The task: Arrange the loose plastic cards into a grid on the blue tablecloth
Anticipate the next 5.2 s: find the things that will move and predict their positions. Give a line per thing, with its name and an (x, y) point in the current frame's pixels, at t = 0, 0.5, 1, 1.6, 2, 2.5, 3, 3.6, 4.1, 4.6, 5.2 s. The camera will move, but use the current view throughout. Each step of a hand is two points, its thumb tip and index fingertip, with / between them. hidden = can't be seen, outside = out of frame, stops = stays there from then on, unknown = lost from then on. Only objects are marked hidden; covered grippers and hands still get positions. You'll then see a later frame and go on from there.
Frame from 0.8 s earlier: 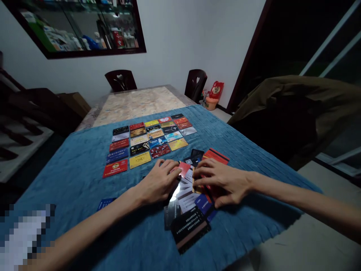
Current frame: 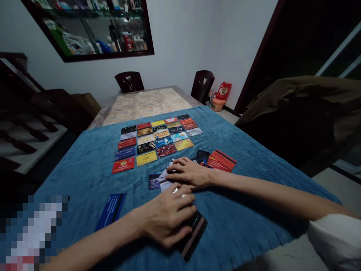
blue card: (111, 212) (111, 212) (111, 212) (128, 199) (139, 192) (134, 196) (135, 190) (137, 189) (134, 182) (134, 180) (137, 176)
pale lavender card: (166, 183) (167, 181) (164, 177) (159, 177) (159, 176) hidden hidden hidden hidden hidden hidden
black card with brown stripe: (193, 233) hidden hidden (143, 191) stops
glossy silver-grey card: (180, 199) (182, 192) (168, 206) stops
left hand: (191, 229)/(199, 215) (176, 235)/(191, 223) (150, 208)/(165, 200) (121, 217)/(125, 193) (133, 198)/(143, 180) (122, 210)/(127, 195) (128, 201)/(135, 190) (128, 199)/(137, 190) (125, 186)/(133, 185) (126, 183)/(135, 181) (126, 180)/(135, 172)
right hand: (176, 191)/(166, 179) (179, 185)/(171, 171) (181, 188)/(171, 179) (175, 209)/(163, 194) (168, 208)/(158, 188) (153, 196)/(148, 183) (143, 202)/(142, 186) (147, 196)/(143, 185) (148, 178)/(144, 179) (150, 176)/(140, 174) (150, 177)/(140, 168)

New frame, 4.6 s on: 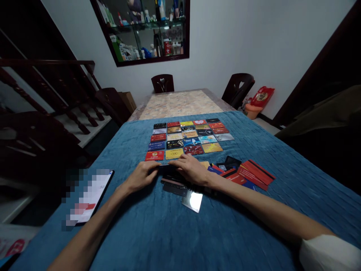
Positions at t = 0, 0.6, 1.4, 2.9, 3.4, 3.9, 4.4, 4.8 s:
blue card: (165, 169) (167, 165) (166, 165) (154, 145) stops
left hand: (157, 170)/(164, 169) (157, 167)/(165, 162) (156, 165)/(163, 159) (150, 151)/(153, 141) (150, 150)/(152, 144) stops
right hand: (177, 168)/(168, 165) (177, 169)/(169, 159) (177, 167)/(169, 158) (164, 150)/(161, 142) (162, 149)/(162, 144) stops

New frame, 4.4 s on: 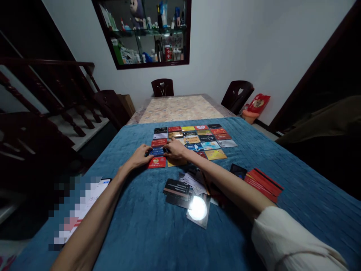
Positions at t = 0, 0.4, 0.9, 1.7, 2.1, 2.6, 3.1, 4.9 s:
gold card: hidden hidden (204, 182) (208, 183) (203, 179) (199, 178) (197, 178) (196, 172)
left hand: (153, 156)/(154, 152) (153, 154)/(153, 150) (162, 152)/(164, 150) (197, 182)/(210, 178) (191, 183)/(200, 182) (191, 184)/(197, 182) (191, 186)/(194, 184) (187, 170)/(194, 170)
right hand: (164, 155)/(164, 150) (165, 154)/(164, 150) (178, 152)/(177, 150) (207, 165)/(205, 164) (203, 172)/(201, 171) (200, 189)/(198, 178) (205, 191)/(203, 182) (205, 170)/(202, 170)

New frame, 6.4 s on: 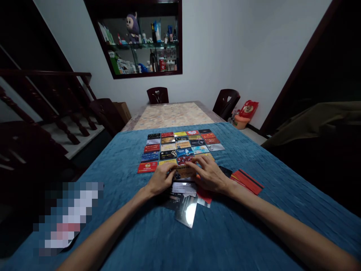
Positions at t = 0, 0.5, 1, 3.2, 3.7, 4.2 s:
gold card: (184, 173) (184, 170) (185, 163) (184, 143) stops
left hand: (174, 171)/(179, 168) (177, 177)/(180, 164) (179, 172)/(182, 158) (179, 147)/(180, 147) (180, 147)/(180, 147) (179, 159)/(180, 157)
right hand: (194, 172)/(185, 164) (192, 173)/(186, 163) (191, 170)/(187, 157) unknown

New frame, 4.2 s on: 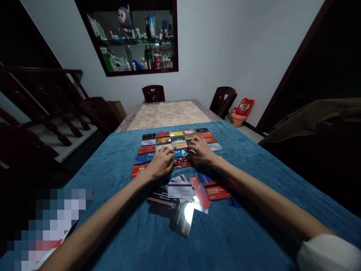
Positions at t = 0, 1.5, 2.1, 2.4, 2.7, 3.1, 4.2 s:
pale lavender card: (180, 190) (178, 189) (180, 188) (181, 185) (180, 184) (180, 184) (171, 179)
left hand: (174, 161)/(176, 159) (174, 199)/(180, 191) (175, 198)/(178, 198) (171, 190)/(176, 189) (169, 185)/(177, 182) (168, 185)/(175, 183) (163, 183)/(167, 179)
right hand: (188, 152)/(187, 152) (183, 200)/(181, 193) (185, 200)/(182, 191) (189, 188)/(184, 187) (191, 185)/(185, 182) (191, 184)/(186, 181) (170, 178)/(170, 177)

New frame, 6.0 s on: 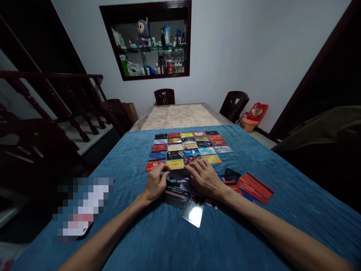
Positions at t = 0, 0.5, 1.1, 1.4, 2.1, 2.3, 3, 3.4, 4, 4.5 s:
pale lavender card: (179, 175) (180, 173) (176, 167) (171, 159) (161, 143) stops
left hand: (167, 171)/(170, 172) (169, 173)/(173, 168) (167, 173)/(173, 160) (162, 165)/(167, 156) (155, 147)/(157, 144) (155, 145)/(158, 142) (156, 144)/(159, 142) (156, 144)/(158, 143) (155, 143)/(158, 143) (159, 150)/(161, 151)
right hand: (191, 174)/(184, 168) (191, 173)/(184, 165) (186, 172)/(181, 162) (180, 164)/(176, 156) (167, 146)/(166, 142) (167, 144)/(166, 141) (168, 143)/(167, 143) (168, 143)/(167, 143) (168, 142)/(166, 142) (173, 146)/(172, 148)

